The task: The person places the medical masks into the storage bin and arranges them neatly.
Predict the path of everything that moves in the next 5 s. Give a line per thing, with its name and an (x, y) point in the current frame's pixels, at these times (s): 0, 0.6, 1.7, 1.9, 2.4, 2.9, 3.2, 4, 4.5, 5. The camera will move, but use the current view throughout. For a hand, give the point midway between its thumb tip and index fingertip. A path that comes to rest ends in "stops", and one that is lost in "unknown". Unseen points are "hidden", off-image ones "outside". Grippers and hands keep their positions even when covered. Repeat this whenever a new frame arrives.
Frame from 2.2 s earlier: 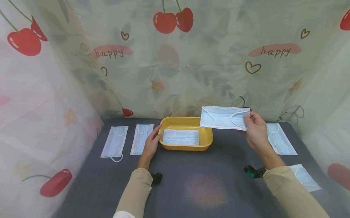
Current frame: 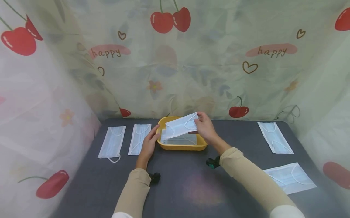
light blue medical mask: (182, 126) (176, 130) (178, 134) (177, 135) (177, 136) stops
right hand: (194, 116) (188, 119) (189, 124) (189, 125) (188, 126) (187, 127) (185, 128) unknown

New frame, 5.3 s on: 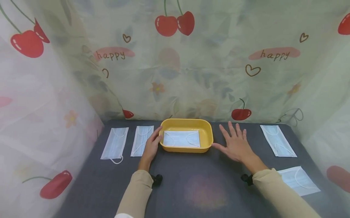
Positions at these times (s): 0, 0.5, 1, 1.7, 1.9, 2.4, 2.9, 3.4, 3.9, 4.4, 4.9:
light blue medical mask: (293, 181) (293, 181) (293, 181) (293, 181) (293, 181) (293, 181) (293, 181) (293, 181) (287, 185) (285, 186) (283, 186)

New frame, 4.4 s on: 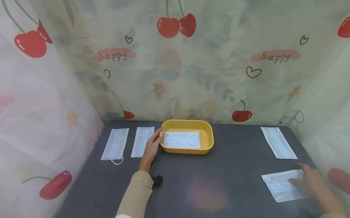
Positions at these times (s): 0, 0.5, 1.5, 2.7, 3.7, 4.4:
light blue medical mask: (287, 185) (285, 186) (272, 180) (257, 172) (241, 156) (231, 146)

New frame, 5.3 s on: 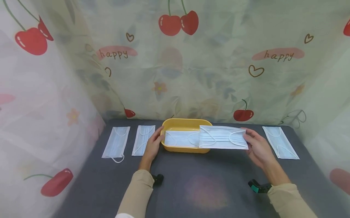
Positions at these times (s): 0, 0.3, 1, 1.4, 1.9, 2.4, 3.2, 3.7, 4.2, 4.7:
light blue medical mask: (223, 137) (218, 135) (206, 132) (201, 130) (194, 129) (188, 131) (182, 133) (182, 135) stops
right hand: (239, 129) (234, 127) (222, 123) (217, 121) (210, 120) (203, 121) (197, 124) (196, 126) stops

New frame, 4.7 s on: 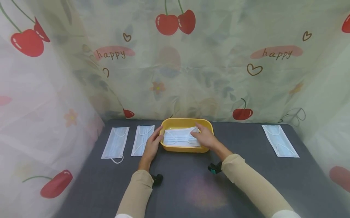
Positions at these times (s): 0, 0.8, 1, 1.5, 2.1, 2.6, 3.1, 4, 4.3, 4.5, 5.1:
right hand: (193, 126) (193, 129) (195, 130) (201, 131) (212, 131) (227, 132) (239, 134) (257, 138) (263, 140) (265, 141) (277, 142)

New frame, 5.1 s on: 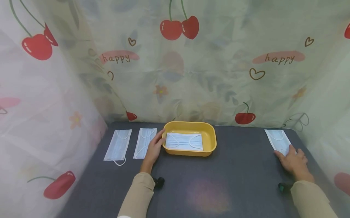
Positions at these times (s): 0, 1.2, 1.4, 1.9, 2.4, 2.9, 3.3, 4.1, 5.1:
light blue medical mask: (282, 145) (282, 148) (284, 148) (283, 148) (281, 145) (277, 144) (272, 141) (255, 132) (235, 125)
right hand: (280, 146) (287, 153) (287, 154) (287, 152) (286, 151) (286, 150) (283, 146) (268, 134) (250, 125)

